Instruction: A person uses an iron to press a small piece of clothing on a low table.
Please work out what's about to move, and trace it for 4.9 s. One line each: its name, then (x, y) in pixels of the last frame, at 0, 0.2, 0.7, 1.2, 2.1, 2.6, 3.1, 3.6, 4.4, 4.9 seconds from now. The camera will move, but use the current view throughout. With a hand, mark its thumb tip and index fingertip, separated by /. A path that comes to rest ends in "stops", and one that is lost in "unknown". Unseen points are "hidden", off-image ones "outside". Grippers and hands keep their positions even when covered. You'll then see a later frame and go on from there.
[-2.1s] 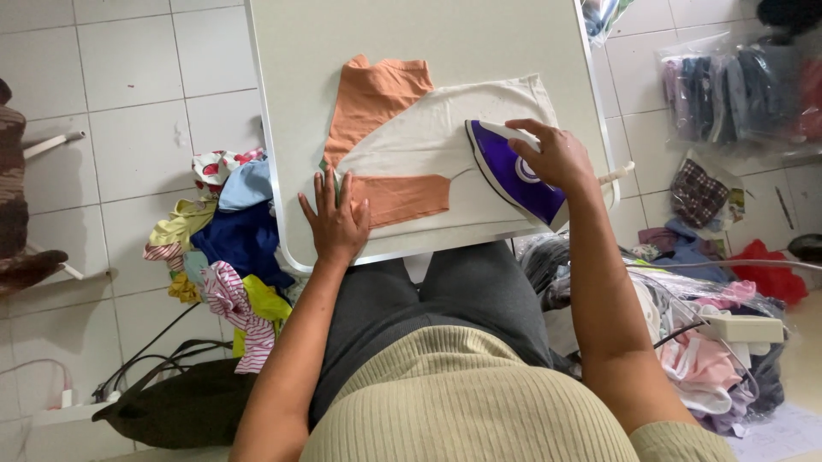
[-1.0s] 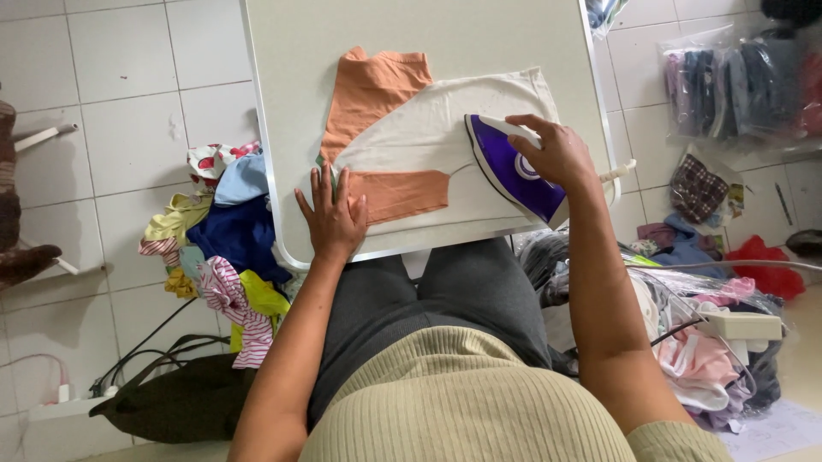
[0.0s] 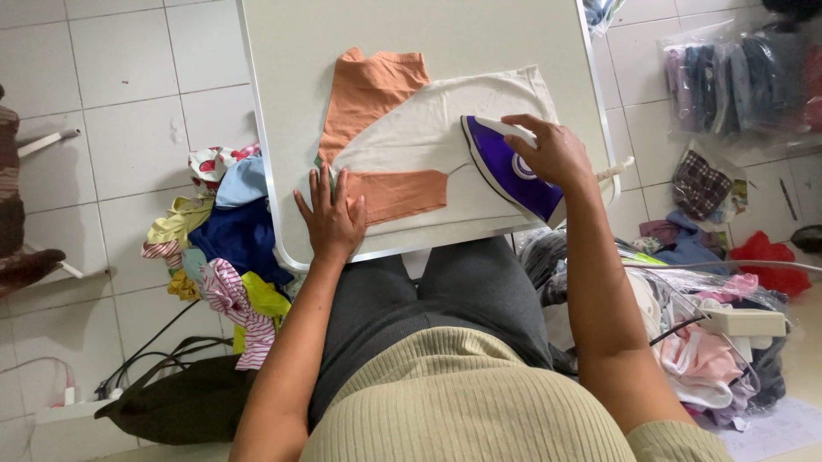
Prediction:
purple and white iron: (515, 168) (516, 169) (515, 169) (515, 171) (521, 170) (522, 172) (521, 166) (519, 163) (539, 159) (468, 138)
left hand: (363, 199)/(345, 170) (363, 199)/(345, 170) (364, 198)/(347, 170) (365, 199)/(348, 171) (467, 359)/(472, 355) unknown
right hand: (507, 140)/(504, 123) (507, 140)/(503, 122) (509, 141)/(505, 123) (508, 143)/(505, 126) (513, 142)/(511, 124) (512, 144)/(508, 125) (512, 145)/(508, 124) (515, 137)/(509, 116) (532, 141)/(526, 117) (452, 121)/(446, 102)

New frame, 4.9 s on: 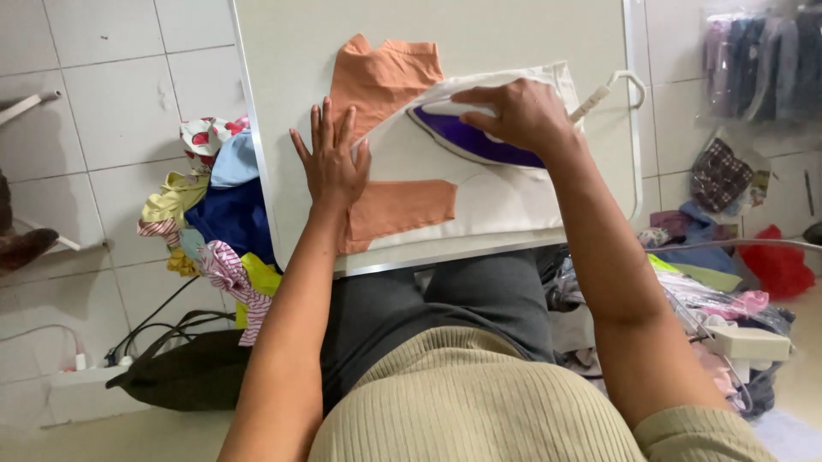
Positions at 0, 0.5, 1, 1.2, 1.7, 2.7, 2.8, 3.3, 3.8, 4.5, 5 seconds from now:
purple and white iron: (484, 133) (488, 121) stops
right hand: (468, 115)/(462, 94) (462, 100)/(495, 87) (462, 112)/(494, 101) (464, 115)/(496, 104) (462, 115)/(496, 105) (461, 111)/(494, 85) (462, 110)/(494, 85) (463, 110)/(494, 84) (461, 109)/(495, 88) (460, 108)/(495, 86) (462, 107)/(498, 100)

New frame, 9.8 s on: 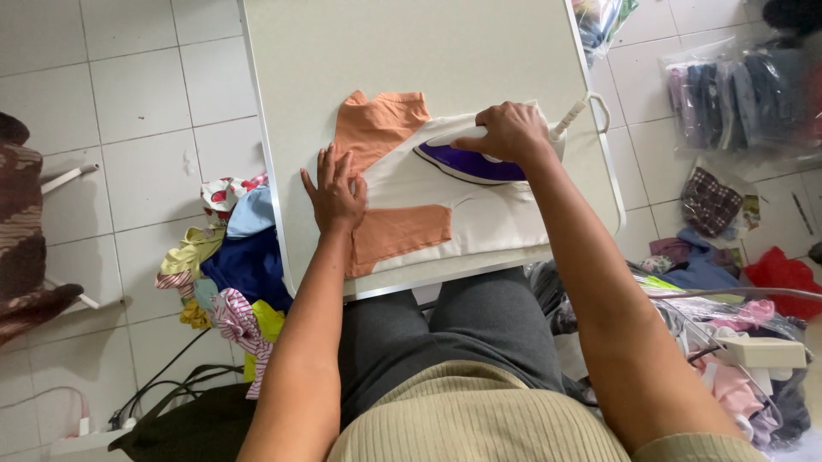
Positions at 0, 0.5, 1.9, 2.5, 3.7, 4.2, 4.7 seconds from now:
purple and white iron: (479, 155) (479, 156) (488, 155) (419, 163) stops
left hand: (359, 178)/(351, 154) (359, 178)/(350, 153) (360, 180)/(349, 154) (349, 175)/(335, 147) (360, 173)/(349, 153) stops
right hand: (455, 144)/(485, 137) (457, 145)/(484, 135) (465, 145)/(490, 134) (397, 135)/(387, 126) (395, 150)/(390, 143) stops

